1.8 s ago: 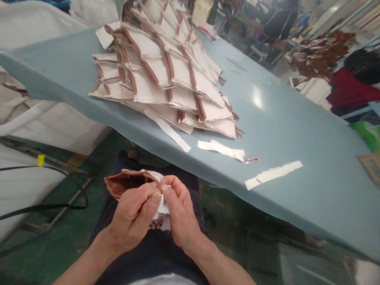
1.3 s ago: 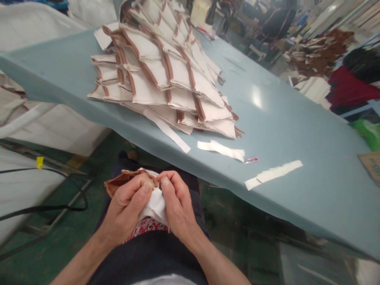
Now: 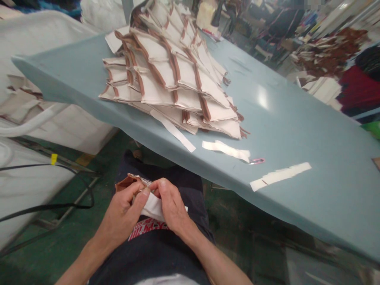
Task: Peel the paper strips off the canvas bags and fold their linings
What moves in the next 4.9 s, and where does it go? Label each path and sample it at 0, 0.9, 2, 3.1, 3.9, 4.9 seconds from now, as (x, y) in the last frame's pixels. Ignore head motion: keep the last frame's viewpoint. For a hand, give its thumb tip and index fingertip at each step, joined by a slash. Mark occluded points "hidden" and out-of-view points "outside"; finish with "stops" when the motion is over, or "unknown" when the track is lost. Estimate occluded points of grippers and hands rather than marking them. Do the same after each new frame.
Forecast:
white canvas bag with brown lining: (148, 201) (150, 197) (150, 194) stops
left hand: (149, 189)/(142, 208) (161, 187)/(145, 206) (163, 192)/(156, 205) (167, 192)/(159, 204) (167, 189)/(159, 202) (167, 187)/(159, 198)
right hand: (161, 177)/(147, 196) (169, 182)/(158, 198) (172, 179)/(162, 195) (172, 179)/(161, 196) (170, 178)/(164, 196) (164, 180)/(162, 194)

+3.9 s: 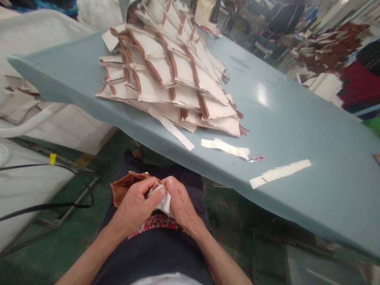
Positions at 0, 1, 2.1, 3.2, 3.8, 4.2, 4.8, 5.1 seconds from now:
white canvas bag with brown lining: (150, 193) (151, 192) (150, 188) (155, 187) (157, 190) (151, 198) (156, 202) (161, 201)
left hand: (165, 187)/(157, 200) (166, 185)/(158, 196) (157, 189)/(158, 196) (163, 182)/(159, 187) (166, 180)/(168, 190) (155, 188)/(146, 203) (143, 196)/(161, 197) (144, 193)/(167, 187)
right hand: (168, 176)/(163, 194) (162, 178)/(160, 193) (156, 197)/(169, 203) (173, 215)/(182, 225) (160, 203)/(171, 159) (137, 204)/(158, 191) (142, 200)/(171, 197) (162, 172)/(171, 195)

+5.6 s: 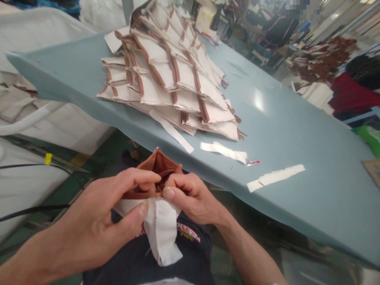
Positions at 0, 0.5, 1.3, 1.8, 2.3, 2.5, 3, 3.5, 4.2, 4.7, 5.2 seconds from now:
white canvas bag with brown lining: (158, 204) (155, 228) (159, 220) (154, 222) (149, 212) (170, 201) (169, 218) (153, 218) (177, 208) (158, 209) (160, 211)
left hand: (143, 200)/(158, 184) (164, 219)/(125, 221) (150, 239)/(117, 244) unknown
right hand: (155, 190)/(175, 204) (148, 229)/(161, 232) (167, 240)/(164, 222) (158, 214)/(169, 202) (182, 187)/(184, 193) (195, 186)/(206, 200) (181, 188)/(199, 191) (160, 194)/(176, 193) (178, 185)/(194, 191) (166, 183)/(176, 185) (160, 188)/(178, 186)

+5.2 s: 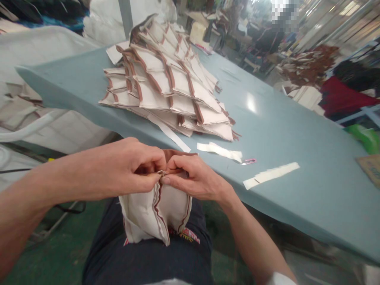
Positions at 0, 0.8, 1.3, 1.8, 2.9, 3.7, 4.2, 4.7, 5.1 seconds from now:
white canvas bag with brown lining: (158, 201) (154, 205) (161, 209) (160, 210) (161, 205) (164, 205) (176, 201) (175, 193) (171, 182)
left hand: (152, 178)/(147, 186) (153, 167)/(151, 180) unknown
right hand: (158, 181)/(175, 180) (173, 179)/(181, 179) (168, 181)/(184, 182) (160, 188)/(180, 186) (174, 180)/(177, 189) (163, 180)/(172, 190) (168, 201)/(194, 206) (172, 171)/(194, 184) (178, 159)/(185, 173)

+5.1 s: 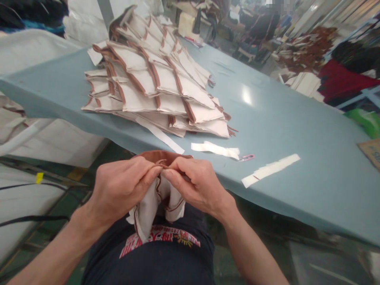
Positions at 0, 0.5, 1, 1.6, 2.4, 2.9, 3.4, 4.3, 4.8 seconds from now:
white canvas bag with brown lining: (157, 195) (163, 216) (165, 222) (157, 223) (147, 224) (152, 226) (161, 229) (159, 230) (159, 226)
left hand: (151, 165)/(144, 180) (141, 161)/(149, 161) (158, 181)/(159, 190) (150, 180)/(152, 195) (138, 186)/(137, 195) (141, 185)/(131, 206) (137, 192)/(154, 199) (146, 185)/(138, 206) (153, 187)/(133, 208)
right hand: (163, 169)/(173, 182) (160, 188)/(189, 190) (149, 195)/(183, 193) (151, 185)/(171, 185) (144, 192)/(153, 192) (157, 190)/(163, 191) (146, 202)/(167, 192) (154, 198)/(162, 200) (154, 195)/(163, 196)

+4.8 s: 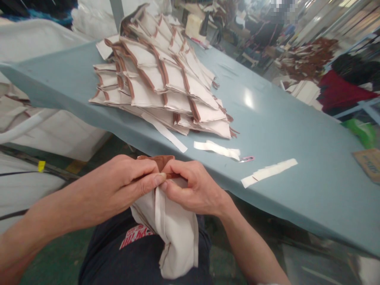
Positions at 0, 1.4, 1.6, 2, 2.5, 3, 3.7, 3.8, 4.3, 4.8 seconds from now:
white canvas bag with brown lining: (167, 214) (169, 216) (172, 219) (178, 226) (168, 211) (153, 206) (173, 206) (168, 205) (167, 206) (157, 172)
left hand: (162, 177)/(143, 196) (158, 179)/(146, 206) (163, 186)/(151, 210) (159, 195)/(139, 220) (150, 189)/(128, 213) (123, 161)/(110, 184) (166, 177)/(159, 189) (165, 177)/(153, 190) (165, 169)/(147, 199) (157, 159)/(158, 173)
right hand: (163, 185)/(171, 187) (159, 190)/(175, 194) (161, 195)/(174, 197) (157, 215)/(179, 198) (172, 165)/(170, 179) (172, 176)/(184, 174) (156, 185)/(175, 176) (153, 187)/(172, 177) (149, 171)/(172, 177) (157, 167)/(173, 174)

